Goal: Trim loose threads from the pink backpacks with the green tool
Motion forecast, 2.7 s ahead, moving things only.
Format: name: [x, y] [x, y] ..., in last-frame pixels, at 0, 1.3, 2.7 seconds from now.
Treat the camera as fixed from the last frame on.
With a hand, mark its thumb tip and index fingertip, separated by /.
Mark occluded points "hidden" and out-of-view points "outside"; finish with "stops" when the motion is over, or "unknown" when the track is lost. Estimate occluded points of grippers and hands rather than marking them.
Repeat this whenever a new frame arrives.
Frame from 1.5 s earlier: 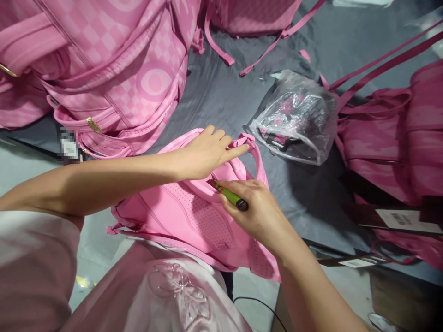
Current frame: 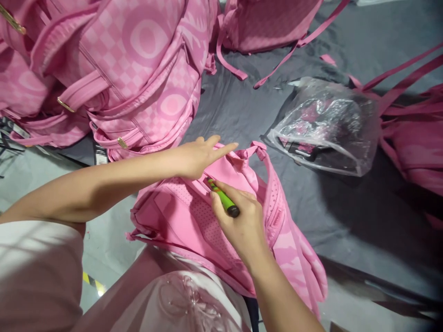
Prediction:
green thread-trimming tool: [224, 199] [333, 166] [369, 175]
right hand: [211, 192]/[208, 181] [331, 169]/[324, 157] [356, 153]/[343, 146]

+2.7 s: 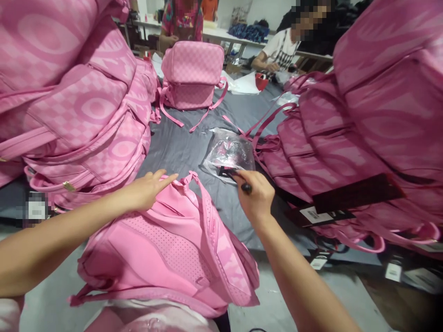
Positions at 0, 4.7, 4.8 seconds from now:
green thread-trimming tool: [245, 187] [253, 259] [248, 261]
pink patterned backpack: [170, 251] outside outside
pink patterned backpack: [45, 46] [186, 241] [187, 237]
left hand: [151, 193]/[175, 176] [97, 241]/[104, 240] [97, 242]/[110, 234]
right hand: [237, 176]/[232, 172] [240, 254]/[235, 235] [234, 255]/[228, 236]

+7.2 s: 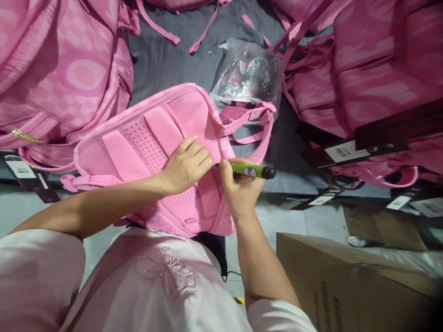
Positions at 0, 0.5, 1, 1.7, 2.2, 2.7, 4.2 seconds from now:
green thread-trimming tool: [247, 170] [246, 169] [249, 169] [219, 184] [197, 195] [212, 200] [198, 169]
pink patterned backpack: [159, 161] [157, 157] [158, 156] [173, 166] [168, 210] [178, 198] [173, 192]
left hand: [210, 163]/[204, 164] [210, 162]/[205, 162] [210, 161]/[206, 162] [218, 249]/[167, 243] [123, 177]/[131, 155] [184, 154]/[213, 103] [183, 138]/[199, 114]

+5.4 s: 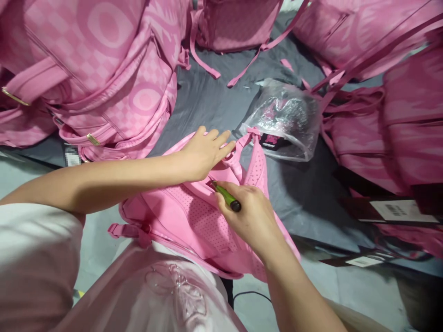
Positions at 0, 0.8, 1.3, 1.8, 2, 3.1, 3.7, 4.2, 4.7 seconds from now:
green thread-trimming tool: [226, 196] [182, 199] [169, 198] [164, 190] [163, 189] [163, 187] [161, 187] [162, 188] [216, 185]
pink patterned backpack: [197, 217] [184, 227] [182, 219] [182, 219] [181, 216] [177, 210] [175, 209] [175, 210] [169, 210]
left hand: [209, 167]/[234, 143] [152, 176]/[173, 138] [148, 167]/[175, 140] [143, 170]/[175, 136] [144, 169]/[174, 136] [142, 170]/[174, 137] [146, 171]/[175, 135] [145, 167]/[174, 138] [147, 162]/[171, 139]
right hand: [216, 193]/[211, 187] [174, 197]/[168, 188] [158, 197]/[154, 189] [153, 190]/[149, 178] [153, 188]/[148, 177] [155, 188]/[150, 180] [155, 188]/[150, 180] [155, 187]/[150, 180] [203, 171]/[196, 169]

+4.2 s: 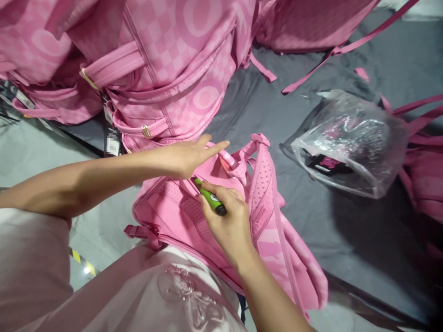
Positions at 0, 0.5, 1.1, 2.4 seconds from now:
green thread-trimming tool: [210, 197] [302, 219] [358, 198] [272, 238]
pink patterned backpack: [215, 221] [207, 220] [216, 215] [204, 270]
left hand: [187, 168]/[227, 143] [190, 163]/[223, 143] [189, 164]/[220, 144] [210, 220]/[216, 196]
right hand: [202, 195]/[198, 186] [283, 197]/[274, 192] [334, 168]/[328, 168] [271, 221]/[249, 218]

